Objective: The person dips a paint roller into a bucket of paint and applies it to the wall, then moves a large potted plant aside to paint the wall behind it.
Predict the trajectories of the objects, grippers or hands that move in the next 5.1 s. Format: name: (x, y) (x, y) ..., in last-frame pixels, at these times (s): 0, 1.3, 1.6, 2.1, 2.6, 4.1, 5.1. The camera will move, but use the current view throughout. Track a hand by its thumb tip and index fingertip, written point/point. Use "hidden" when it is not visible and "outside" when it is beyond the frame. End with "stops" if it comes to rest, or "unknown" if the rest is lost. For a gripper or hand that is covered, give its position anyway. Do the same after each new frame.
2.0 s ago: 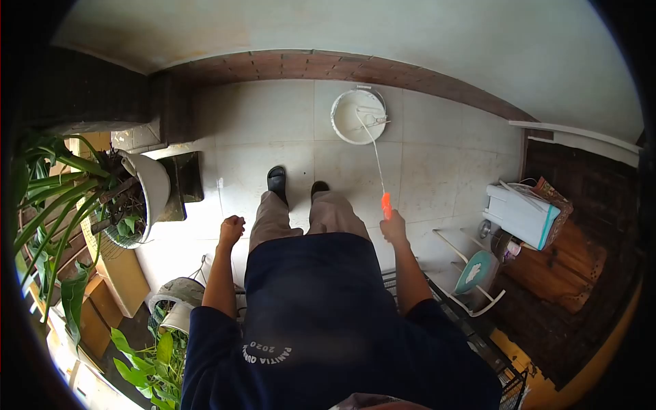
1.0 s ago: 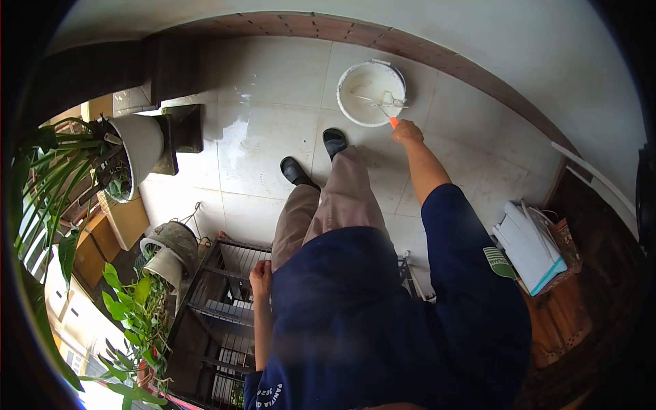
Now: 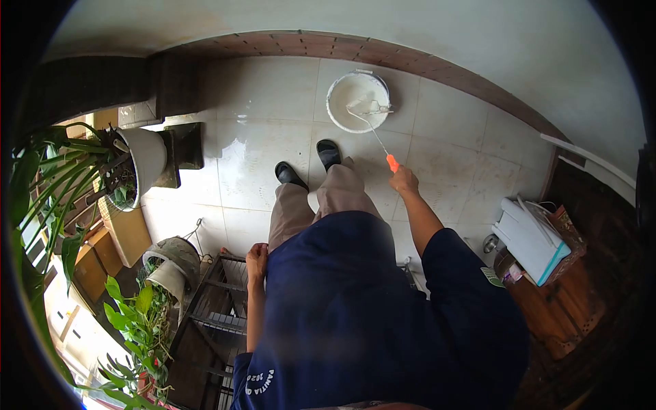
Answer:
long paint roller with orange handle: (377, 138) (380, 154) (379, 157) (391, 152) (378, 152) (273, 47) (228, 42)
left hand: (264, 245)/(265, 246) (253, 241)/(254, 240) (278, 228)/(281, 218) (303, 220)/(305, 213) (299, 224)/(296, 220) (291, 222)/(272, 217) (292, 223)/(276, 221)
right hand: (395, 177)/(398, 171) (399, 195)/(403, 187) (403, 200)/(407, 192) (412, 200)/(420, 195) (393, 194)/(399, 188) (327, 105)/(334, 97) (280, 74)/(288, 66)

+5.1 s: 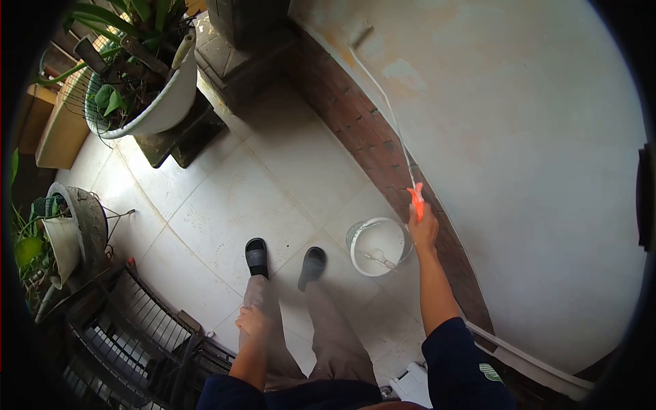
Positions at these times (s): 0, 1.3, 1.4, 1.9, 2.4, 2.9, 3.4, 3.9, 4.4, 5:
long paint roller with orange handle: (396, 125) (401, 164) (410, 178) (362, 113) (393, 154) (347, 98) (357, 112) (336, 89) (334, 87) (331, 86)
right hand: (412, 206)/(420, 205) (412, 238)/(420, 239) (418, 253)/(426, 255) (380, 176)/(390, 178) (405, 229)/(414, 230) (364, 157)/(375, 159) (373, 182)/(382, 184) (349, 151)/(361, 153) (349, 148)/(359, 150) (345, 143)/(356, 147)

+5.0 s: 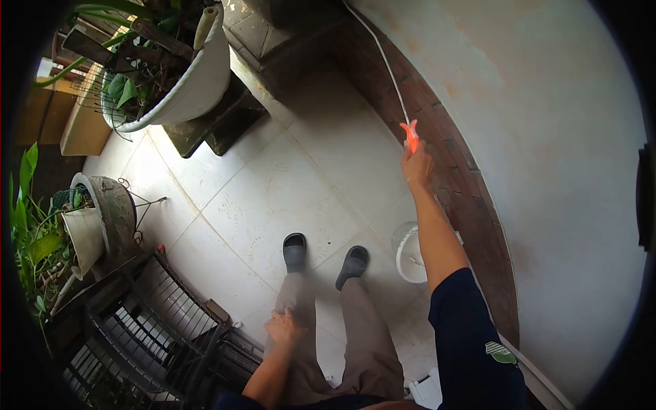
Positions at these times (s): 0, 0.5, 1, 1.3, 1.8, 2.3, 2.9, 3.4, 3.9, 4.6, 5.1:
long paint roller with orange handle: (391, 72) (403, 82) (409, 95) (422, 107) (439, 130) (428, 114) (445, 139) (457, 157) (457, 152) (435, 122) (464, 178)
right hand: (406, 141)/(417, 145) (420, 148)/(431, 152) (421, 164)/(430, 168) (434, 193)/(443, 196) (451, 212)/(459, 212) (443, 192)/(451, 194) (456, 221)/(464, 222) (469, 240)/(476, 240) (470, 232)/(477, 234) (447, 203)/(456, 205) (465, 264)/(472, 265)

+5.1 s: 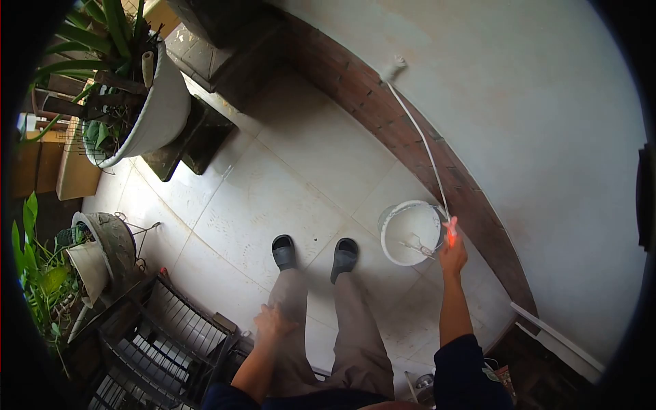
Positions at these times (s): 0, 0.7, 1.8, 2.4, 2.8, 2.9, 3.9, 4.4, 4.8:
long paint roller with orange handle: (427, 149) (332, 57) (322, 42) (330, 37) (332, 33) (327, 27) outside outside outside
right hand: (446, 237)/(454, 237) (370, 133)/(384, 136) (353, 117)/(369, 121) (363, 116)/(377, 122) (365, 113)/(380, 119) (366, 106)/(382, 113) (397, 79)/(405, 76) (412, 48)/(422, 38) (431, 38)/(439, 22)

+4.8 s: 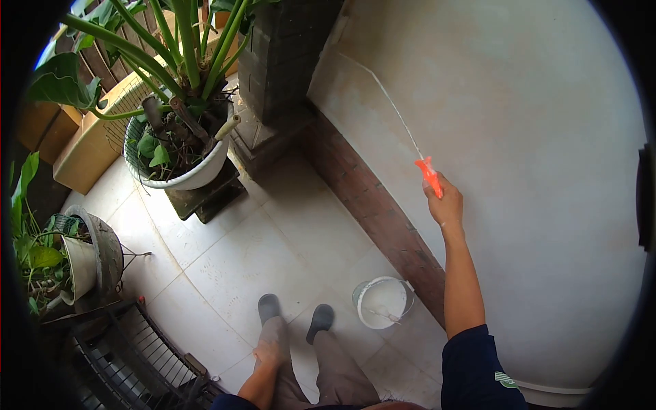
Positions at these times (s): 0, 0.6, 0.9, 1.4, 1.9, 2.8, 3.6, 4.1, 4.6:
long paint roller with orange handle: (396, 110) (410, 98) (415, 86) (414, 88) (438, 68) (418, 137) (405, 105) (407, 104) (393, 177)
right hand: (427, 182)/(432, 170) (438, 180)/(444, 168) (442, 171)/(446, 161) (451, 169)/(455, 157) (474, 154)/(476, 144) (439, 227)/(452, 211) (435, 192)/(440, 180) (423, 185)/(431, 173) (411, 249)/(416, 239)

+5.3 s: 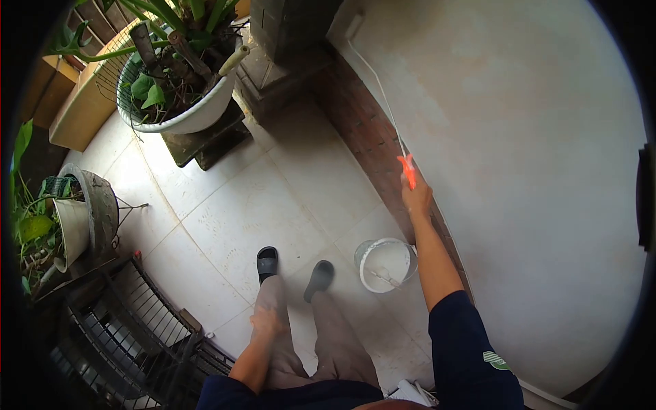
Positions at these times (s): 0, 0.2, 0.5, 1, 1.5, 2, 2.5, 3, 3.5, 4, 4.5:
long paint roller with orange handle: (385, 97) (386, 103) (382, 107) (399, 146) (394, 155) (373, 119) (426, 210) (413, 202) (426, 233) (410, 196) (436, 260)
left hand: (287, 327)/(271, 312) (288, 330)/(272, 314) (289, 330)/(273, 314) (289, 333)/(272, 315) (290, 331)/(273, 314) (290, 330)/(273, 313) (289, 326)/(274, 307) (383, 277)/(379, 269) (432, 287)/(425, 288) (415, 245)/(413, 248) (440, 309)/(432, 312)
right hand: (401, 176)/(413, 167) (402, 180)/(413, 170) (396, 176)/(408, 167) (406, 217)/(416, 207) (398, 224)/(408, 214) (383, 176)/(395, 167) (432, 272)/(442, 264) (415, 271)/(419, 272) (421, 301)/(423, 300) (412, 264)/(415, 262) (426, 324)/(427, 321)

